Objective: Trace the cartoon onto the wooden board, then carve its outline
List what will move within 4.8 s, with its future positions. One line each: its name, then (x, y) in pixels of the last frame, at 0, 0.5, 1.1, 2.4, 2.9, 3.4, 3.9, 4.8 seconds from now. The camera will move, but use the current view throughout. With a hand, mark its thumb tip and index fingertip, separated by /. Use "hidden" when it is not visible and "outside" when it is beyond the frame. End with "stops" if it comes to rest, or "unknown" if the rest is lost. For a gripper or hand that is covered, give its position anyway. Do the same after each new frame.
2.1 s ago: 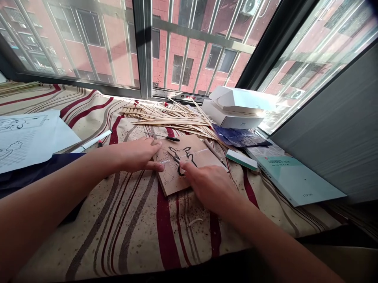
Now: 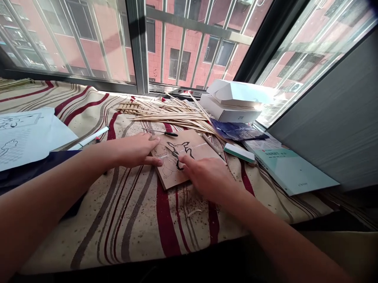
wood-handled carving knife: (211, 143) (211, 143) (211, 143) (211, 143) hidden hidden hidden (207, 132)
black pen: (180, 159) (183, 163) (180, 157) (183, 157) hidden hidden hidden (197, 158)
red and black utility knife: (98, 141) (98, 141) (98, 141) (98, 141) (98, 141) (98, 141) (112, 162) (119, 166)
left hand: (163, 163)/(160, 140) (164, 164)/(160, 140) (165, 164)/(160, 141) (166, 164)/(161, 140) (163, 163)/(159, 140) (132, 141)/(133, 139) (100, 154)/(110, 163) (151, 146)/(153, 139)
right hand: (193, 168)/(185, 163) (189, 173)/(183, 169) (192, 165)/(185, 160) (193, 164)/(185, 160) (202, 132)/(197, 126) (205, 132)/(197, 128) (206, 137)/(198, 131) (203, 125)/(193, 122)

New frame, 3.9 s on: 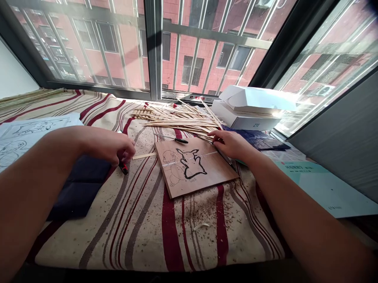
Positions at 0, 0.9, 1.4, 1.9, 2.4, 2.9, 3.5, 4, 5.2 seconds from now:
wooden board with cartoon drawing: (193, 166) (193, 166) (193, 166) (193, 166) (193, 166) (193, 166) (193, 166) (196, 169) (183, 160)
wood-handled carving knife: hidden (215, 140) (214, 143) (218, 136) hidden hidden hidden hidden (209, 171)
black pen: hidden (204, 166) (214, 161) (225, 156) hidden hidden hidden hidden hidden
red and black utility knife: (121, 164) (127, 169) stops
left hand: (111, 156)/(119, 165) (159, 151)/(161, 144) (166, 157)/(167, 147) (169, 160)/(167, 148) (166, 154)/(166, 150) (177, 171)/(167, 147) (176, 190)/(171, 145) (165, 173)/(170, 142) (154, 160)/(167, 137)
right hand: (215, 143)/(206, 137) (211, 133)/(201, 128) (214, 147)/(206, 138) (210, 131)/(207, 133) (184, 145)/(184, 148) (191, 144)/(190, 145) (198, 142)/(196, 141) (200, 140)/(198, 140) (204, 188)/(196, 160)

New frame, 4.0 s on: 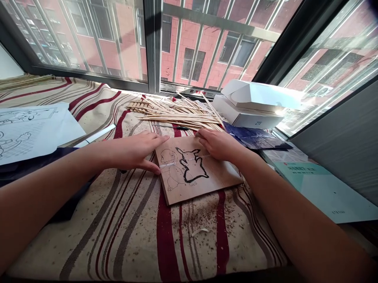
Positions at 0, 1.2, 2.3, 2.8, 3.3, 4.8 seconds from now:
wooden board with cartoon drawing: (196, 167) (182, 158) (185, 153) stops
wood-handled carving knife: hidden (210, 171) (216, 138) (198, 138) (197, 137) (186, 136)
left hand: (162, 171)/(168, 138) (150, 157)/(164, 133) (167, 164)/(170, 144) (174, 167)/(162, 162) (174, 173)/(158, 165) (175, 174)/(158, 163)
right hand: (200, 137)/(198, 137) (204, 188)/(196, 158) (200, 122)/(204, 128) (184, 119)/(187, 122) (183, 116)/(188, 123) (173, 127)/(176, 132)

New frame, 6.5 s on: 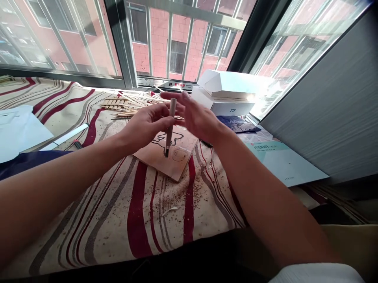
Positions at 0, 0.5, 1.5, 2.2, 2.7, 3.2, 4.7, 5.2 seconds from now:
wooden board with cartoon drawing: (165, 146) (165, 146) (144, 154) (139, 156) stops
wood-handled carving knife: (170, 127) (151, 121) (146, 136) (154, 139) (154, 145) (155, 133) (146, 134) (156, 142)
left hand: (175, 121)/(171, 123) (155, 110)/(154, 111) (161, 96)/(151, 128) (173, 106)/(159, 130) (181, 116)/(160, 141) (166, 101)/(158, 126) (153, 100)/(146, 128) (183, 106)/(163, 134)

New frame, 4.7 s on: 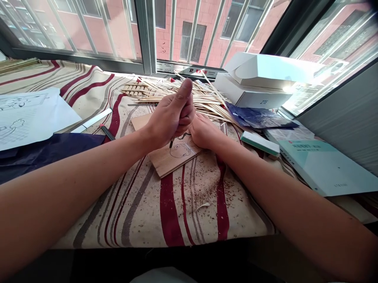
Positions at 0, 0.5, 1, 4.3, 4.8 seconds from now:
wood-handled carving knife: (178, 120) (190, 129) (183, 122) (175, 117) (170, 122)
left hand: (189, 80)/(181, 113) (233, 85)/(198, 121) (202, 84)/(188, 115) unknown

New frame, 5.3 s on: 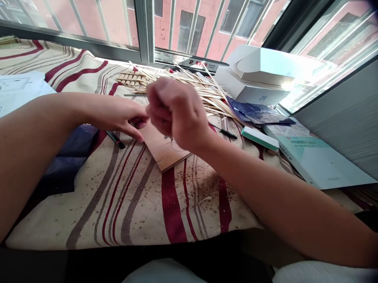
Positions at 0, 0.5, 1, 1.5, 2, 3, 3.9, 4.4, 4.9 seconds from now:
wood-handled carving knife: (169, 116) (179, 113) (189, 106) (180, 112) (181, 117) (182, 113) (172, 114) (167, 114) (176, 109)
right hand: (146, 46)/(171, 113) (180, 20)/(181, 102) (200, 9)/(193, 79) (185, 31)/(190, 87) (180, 43)/(192, 92) (195, 22)/(194, 91) unknown

